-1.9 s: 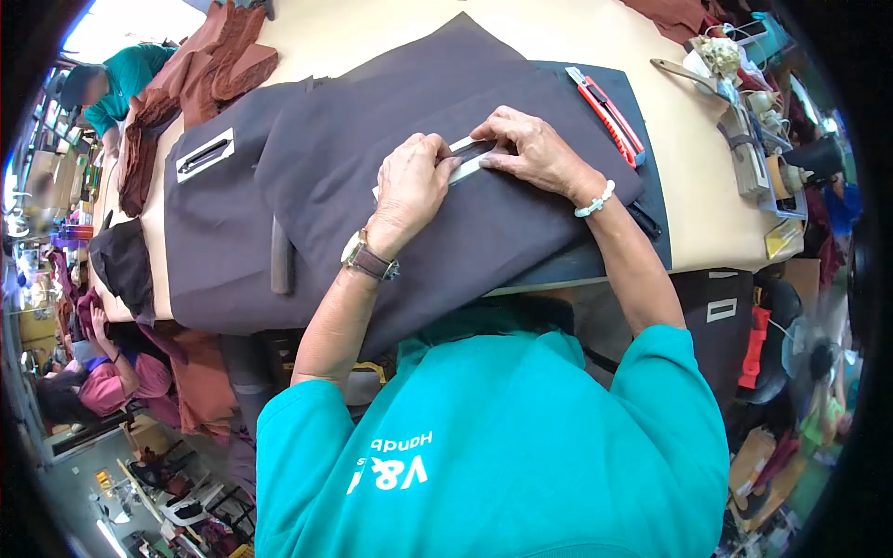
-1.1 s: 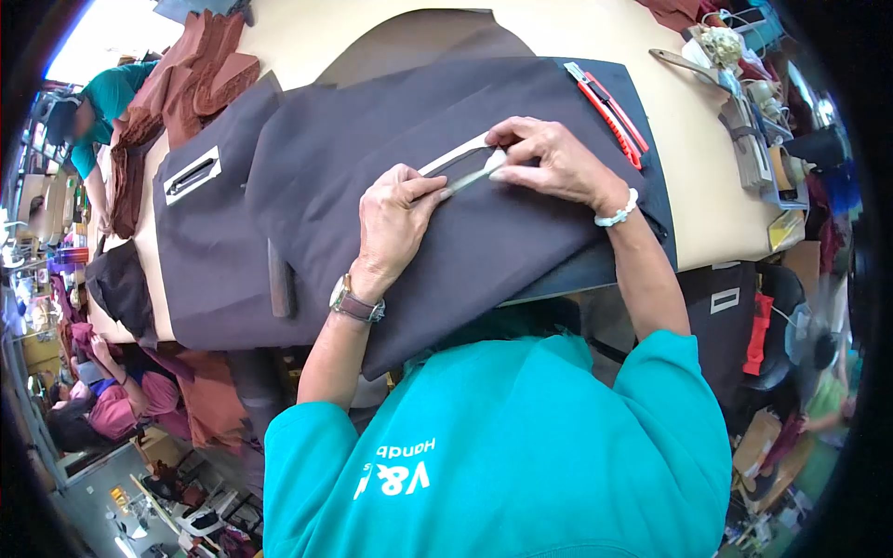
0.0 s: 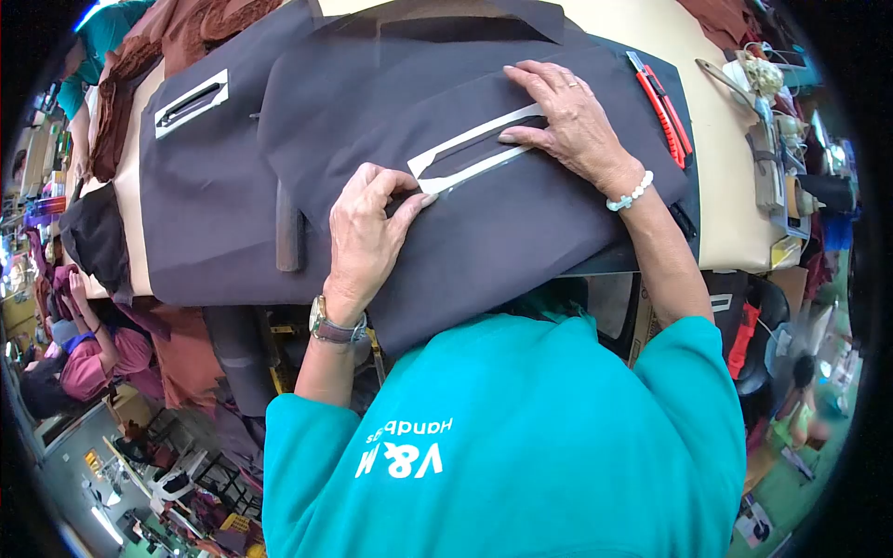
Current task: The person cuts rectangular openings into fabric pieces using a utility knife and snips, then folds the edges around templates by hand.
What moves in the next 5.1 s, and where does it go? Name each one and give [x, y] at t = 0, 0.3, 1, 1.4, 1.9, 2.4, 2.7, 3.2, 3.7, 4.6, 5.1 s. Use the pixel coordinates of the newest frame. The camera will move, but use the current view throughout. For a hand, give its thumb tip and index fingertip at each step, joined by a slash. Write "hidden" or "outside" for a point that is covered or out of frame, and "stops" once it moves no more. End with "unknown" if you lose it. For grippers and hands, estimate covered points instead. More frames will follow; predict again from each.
dark fabric panel with white rectangular template: [467, 193] [465, 195] [481, 178] [353, 157] [298, 228] [184, 303] [240, 188] [244, 158] [245, 174] [245, 171] [257, 174]
left hand: [425, 198]/[411, 188] [422, 198]/[406, 189] [380, 143]/[361, 118] [121, 187]/[115, 180] [244, 432]/[243, 420] unknown
right hand: [501, 136]/[505, 71] [441, 168]/[425, 107] [492, 97]/[475, 55] [417, 26]/[411, 12] [358, 418]/[356, 401] [136, 213]/[111, 191] [262, 36]/[261, 13] [282, 29]/[293, 3] [272, 42]/[277, 11] [209, 45]/[211, 17] [288, 50]/[290, 23]

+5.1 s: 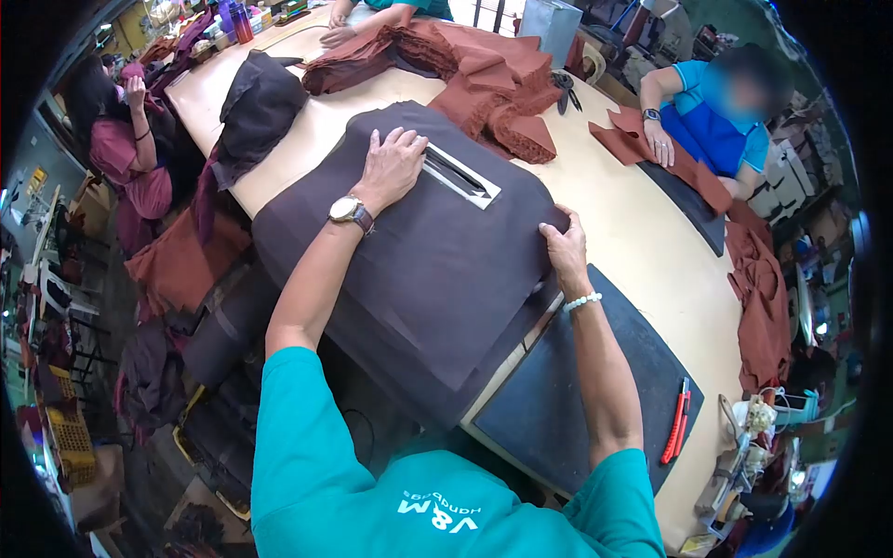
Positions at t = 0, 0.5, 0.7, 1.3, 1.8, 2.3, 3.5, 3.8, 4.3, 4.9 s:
dark fabric panel with white rectangular template: hidden hidden hidden hidden hidden hidden outside outside [708, 550] [645, 472]
hammer: hidden hidden hidden hidden hidden [579, 311] [486, 319] stops
left hand: [422, 158]/[427, 139] [425, 154]/[439, 143] [418, 145]/[439, 142] [432, 143]/[444, 143] [514, 193]/[488, 160] [521, 209]/[484, 159] [472, 169]/[490, 167] [473, 172]/[493, 169] [646, 350]/[653, 342] [639, 478]/[640, 459]
right hand: [543, 225]/[556, 205] [543, 226]/[556, 212] [542, 226]/[554, 210] [542, 219]/[558, 212] [527, 295]/[540, 265] [641, 285]/[636, 263] outside outside [675, 542]/[679, 536] [658, 479]/[654, 442]

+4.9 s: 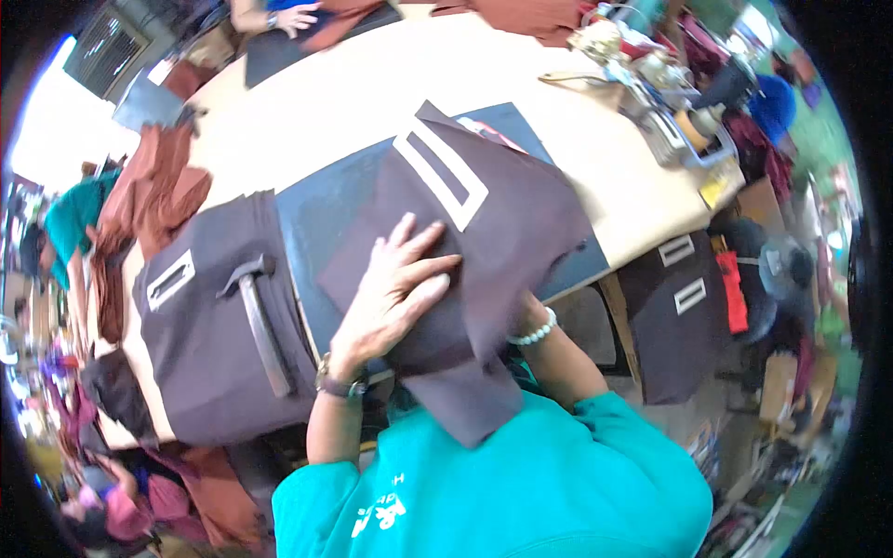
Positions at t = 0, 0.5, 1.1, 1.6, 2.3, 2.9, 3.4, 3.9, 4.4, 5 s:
dark fabric panel with white rectangular template: [460, 258] [420, 276] [423, 272] [292, 328] [306, 318] [317, 320] [342, 315] [360, 326] [358, 307] [357, 320]
black thread snips: [549, 228] [549, 228] [549, 228] [549, 228] [549, 228] [549, 228] [549, 228] [549, 228] [544, 228] [442, 265]
left hand: [440, 280]/[450, 250] [418, 275]/[413, 222] [390, 249]/[394, 239] [160, 360]/[164, 354] [360, 193]/[356, 215] [380, 232]/[368, 218] [356, 254]/[322, 194] [422, 321]/[375, 244] [485, 347]/[469, 288] [501, 330]/[476, 278]
right hand: [482, 245]/[431, 225] [463, 255]/[433, 233] [413, 294]/[421, 227] [343, 229]/[330, 187] [427, 191]/[418, 177] [403, 158]/[335, 186] [393, 305]/[378, 281] [514, 364]/[524, 341] [548, 239]/[554, 206] [459, 268]/[453, 258]

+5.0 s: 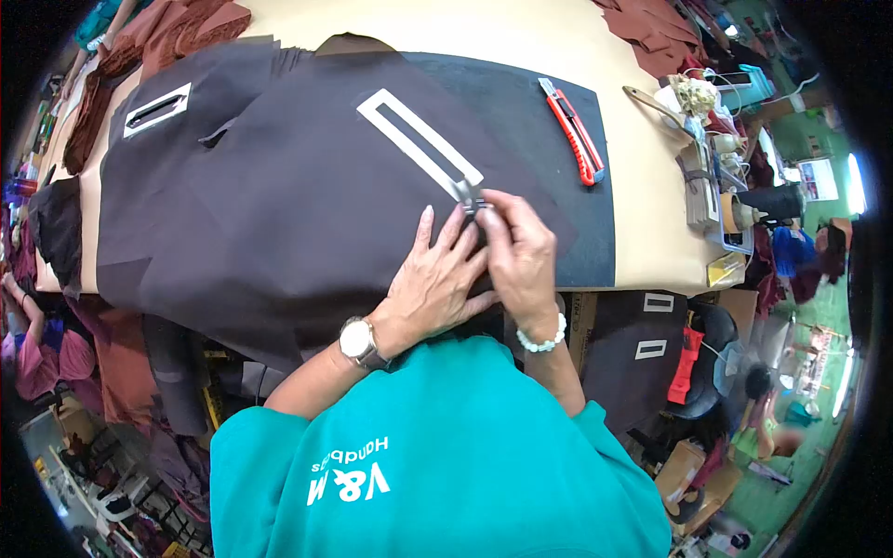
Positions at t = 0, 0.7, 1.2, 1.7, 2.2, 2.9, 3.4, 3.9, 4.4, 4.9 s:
red utility knife: [573, 131] [563, 110] [423, 136] [419, 138] [408, 114] [398, 113] [411, 132] [471, 190] [581, 143] [572, 142]
black thread snips: [473, 204] [528, 226] [528, 226] [528, 226] [528, 226] [528, 226] [528, 226] [528, 226] [528, 226] [523, 212]
left hand: [497, 298]/[496, 235] [373, 107]/[367, 82] [366, 109]/[361, 65] [362, 116]/[362, 67] [365, 114]/[364, 67] [363, 114]/[361, 66] [363, 112]/[361, 65] [359, 111]/[356, 72] [285, 129]/[237, 100] [248, 123]/[261, 127]
right hand: [495, 215]/[491, 202] [559, 135]/[572, 125] [442, 156]/[426, 114] [441, 157]/[423, 115] [426, 123]/[415, 102] [413, 115]/[406, 96] [431, 138]/[423, 118] [503, 207]/[485, 172] [585, 150]/[587, 150] [543, 209]/[556, 179]

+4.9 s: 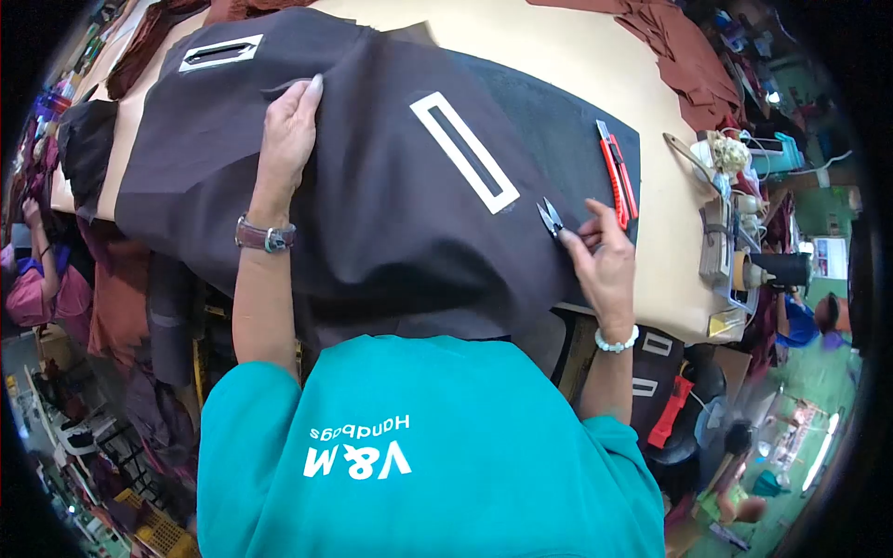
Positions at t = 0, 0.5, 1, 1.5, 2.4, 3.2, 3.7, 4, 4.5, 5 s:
dark fabric panel with white rectangular template: [384, 202] [390, 228] [394, 243] [399, 252] [405, 259] [422, 240] [427, 241] [432, 238] [451, 240] [463, 256]
black thread snips: [558, 227] [551, 167] [477, 219] [464, 205] [463, 212] [482, 226] [486, 230] [488, 227] [581, 185] [578, 190]
left hand: [322, 84]/[331, 92] [376, 109]/[386, 116] [407, 131]/[409, 139] [413, 156]/[409, 153] [424, 173]/[427, 163] [453, 190]/[458, 188] [456, 197]/[461, 192] [461, 201]/[466, 188] [473, 181]/[478, 173] [474, 183]/[484, 181]
right hand: [576, 229]/[593, 204] [547, 161]/[543, 143] [475, 188]/[460, 181] [475, 189]/[467, 192] [469, 201]/[470, 199] [495, 228]/[489, 227] [497, 230]/[495, 228] [499, 231]/[500, 229] [586, 190]/[594, 179] [501, 206]/[495, 188]

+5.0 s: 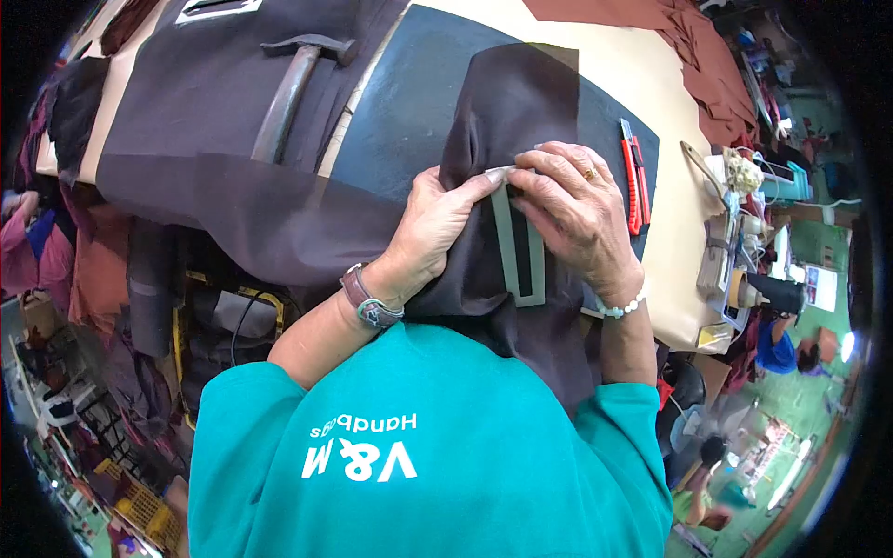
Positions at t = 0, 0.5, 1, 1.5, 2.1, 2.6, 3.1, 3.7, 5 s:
dark fabric panel with white rectangular template: [467, 244] [467, 253] [431, 191] [127, 149] [367, 165] [358, 170] [360, 167] [363, 165] [393, 164]
black thread snips: [602, 192] [598, 197] [594, 203] [593, 197] [556, 239] [530, 217] [535, 206] [539, 232] [545, 209]
left hand: [497, 171]/[506, 170] [494, 179]/[504, 170] [457, 96]/[467, 11] unknown
right hand: [523, 199]/[520, 179] [510, 168]/[518, 160] [523, 234]/[524, 200] [592, 204]/[605, 191] [576, 212]/[559, 174] [545, 199]/[532, 197] [549, 194]/[538, 197] [556, 218]/[546, 222] [556, 219]/[552, 220]

